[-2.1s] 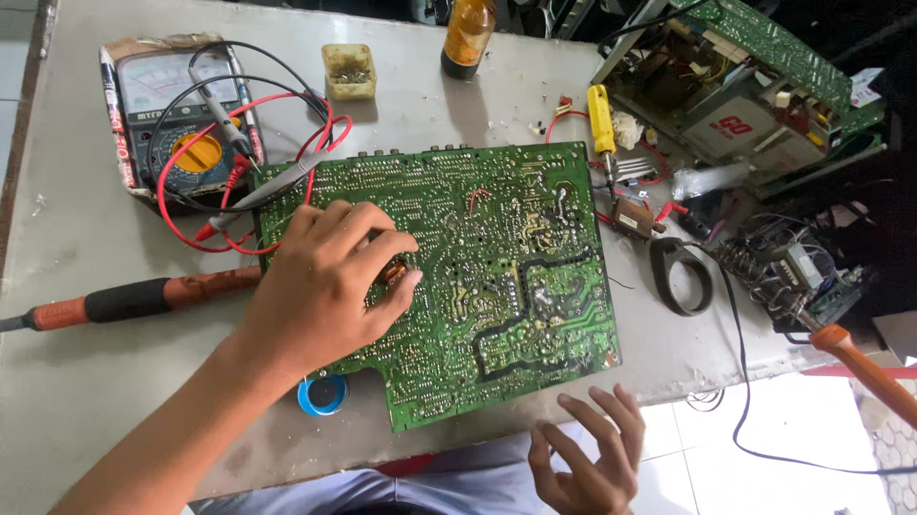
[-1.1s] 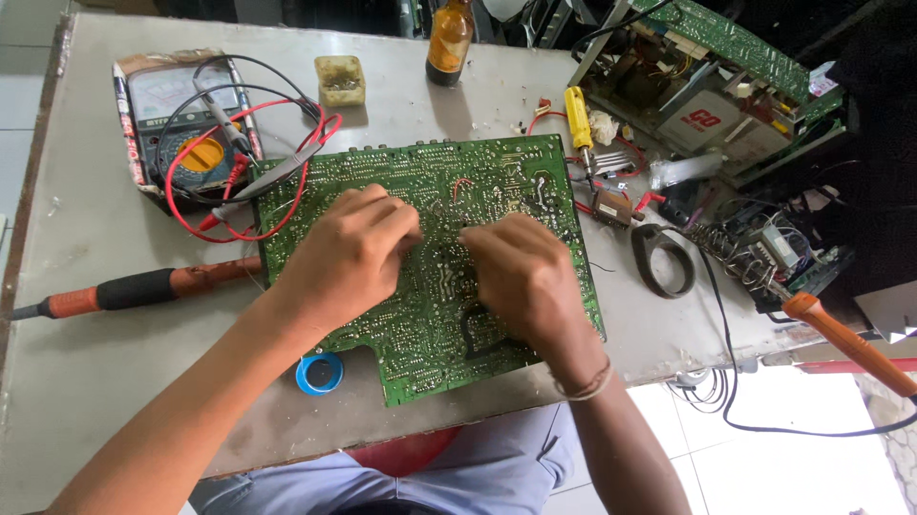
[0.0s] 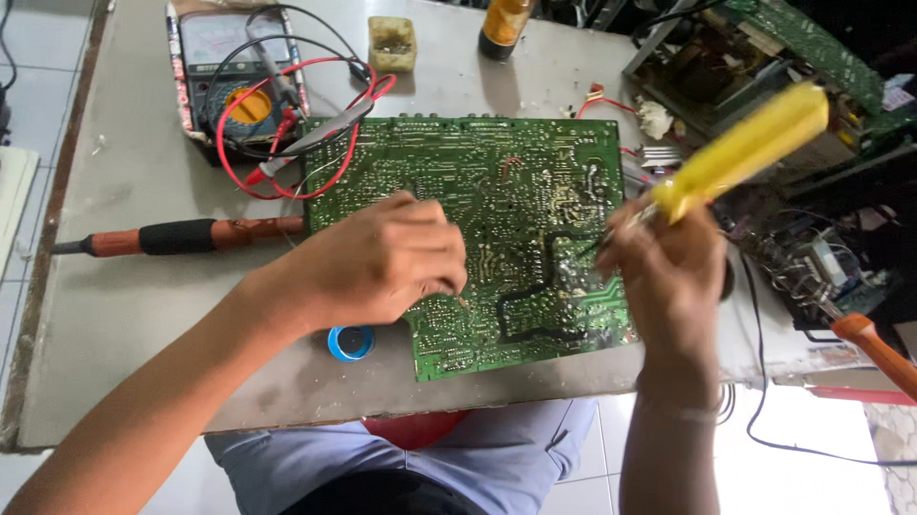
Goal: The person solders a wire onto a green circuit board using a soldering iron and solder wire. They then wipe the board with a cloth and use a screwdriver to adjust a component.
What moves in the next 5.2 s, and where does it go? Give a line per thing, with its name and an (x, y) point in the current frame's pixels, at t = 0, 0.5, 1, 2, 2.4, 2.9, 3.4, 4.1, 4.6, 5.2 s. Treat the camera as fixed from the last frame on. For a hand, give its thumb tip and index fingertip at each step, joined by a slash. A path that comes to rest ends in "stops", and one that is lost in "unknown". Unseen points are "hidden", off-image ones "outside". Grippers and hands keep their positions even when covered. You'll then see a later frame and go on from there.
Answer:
yellow-handled screwdriver: (724, 160) (529, 443) (516, 434) (484, 466) (490, 464) (499, 470) (507, 476) (553, 466) (544, 471) (528, 457)
blue solder wire spool: (350, 340) (365, 331) hidden hidden (358, 324) hidden hidden (328, 335) (320, 332) (320, 333)
left hand: (456, 283)/(449, 290) (372, 366)/(363, 374) (371, 344)/(349, 380) (372, 345)/(349, 379) (360, 420)/(368, 384) (362, 333)/(368, 337) (378, 330)/(377, 357) (391, 405)/(411, 381) (383, 425)/(400, 378) (382, 427)/(391, 396)
right hand: (619, 223)/(636, 213) (455, 426)/(456, 428) (426, 404)/(437, 404) (415, 418)/(423, 427) (418, 416)/(430, 423) (429, 413)/(439, 420) (433, 411)/(446, 418) (467, 409)/(486, 415) (460, 418)/(473, 423) (436, 415)/(462, 426)

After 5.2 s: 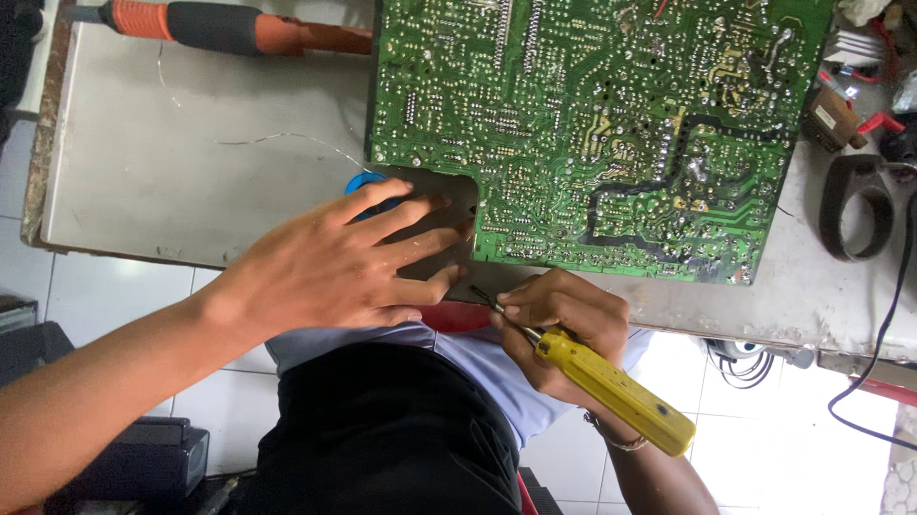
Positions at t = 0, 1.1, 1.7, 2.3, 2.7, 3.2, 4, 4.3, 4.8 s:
yellow-handled screwdriver: (602, 382) (590, 397) (613, 389) (591, 404) (608, 404) (611, 397) (627, 409) (654, 413) (658, 384)
left hand: (425, 312)/(440, 280) (411, 252)/(451, 293) (413, 256)/(436, 292) (420, 255)/(453, 284) (411, 256)/(455, 283) (414, 253)/(445, 288) (410, 255)/(448, 288) (414, 252)/(440, 286) (429, 267)/(460, 275)
right hand: (490, 312)/(519, 331) (492, 321)/(527, 347) (500, 324)/(527, 341) (494, 325)/(515, 346) (509, 336)/(531, 359) (502, 322)/(524, 342) (526, 335)/(546, 353) (541, 335)/(573, 357) (539, 320)/(567, 331)

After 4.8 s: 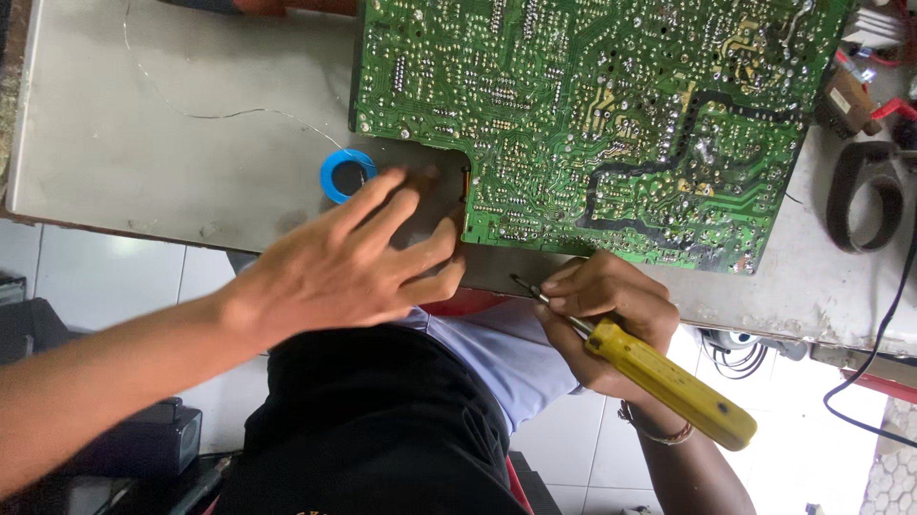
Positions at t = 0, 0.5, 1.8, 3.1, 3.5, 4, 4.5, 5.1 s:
yellow-handled screwdriver: (655, 375) (633, 383) (623, 369) (580, 353) (600, 366) (590, 359) (596, 363) (603, 359)
small copper coil inductor: (466, 183) (466, 183) (466, 183) (434, 207) (443, 211) (449, 211) (444, 217) (447, 219)
left hand: (421, 248)/(453, 257) (438, 270)/(441, 280) (426, 251)/(426, 253) (414, 242)/(388, 287) (400, 233)/(381, 297) stops
right hand: (534, 306)/(563, 318) (527, 302)/(551, 316) (509, 311)/(517, 310) (471, 290)/(492, 299) (487, 294)/(505, 307) (480, 290)/(500, 304) (489, 294)/(508, 306) (491, 296)/(515, 311)

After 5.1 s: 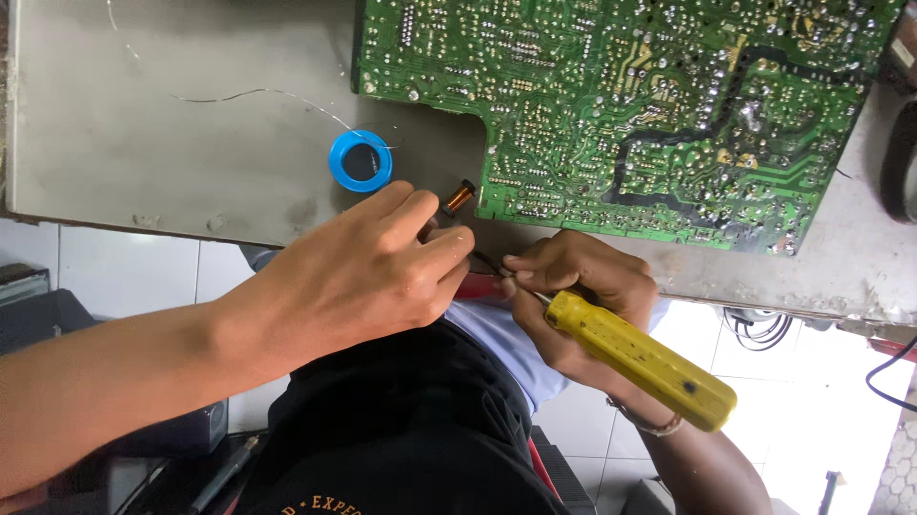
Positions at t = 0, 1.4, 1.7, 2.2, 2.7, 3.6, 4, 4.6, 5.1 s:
yellow-handled screwdriver: (626, 352) (641, 351) (625, 347) (640, 351) (650, 350) (640, 340) (635, 336) (643, 341) (633, 329)
left hand: (411, 219)/(390, 284) (416, 222)/(391, 286) (421, 223)/(394, 284) (431, 235)/(409, 294) (426, 229)/(404, 292) (430, 240)/(438, 272) (433, 238)/(440, 269) (429, 232)/(441, 265) (438, 238)/(448, 257)
right hand: (505, 281)/(531, 298) (519, 281)/(544, 301) (503, 280)/(530, 296) (515, 284)/(555, 310) (521, 284)/(552, 302) (524, 292)/(551, 304) (514, 290)/(538, 298) (524, 292)/(551, 306) (525, 291)/(545, 299)

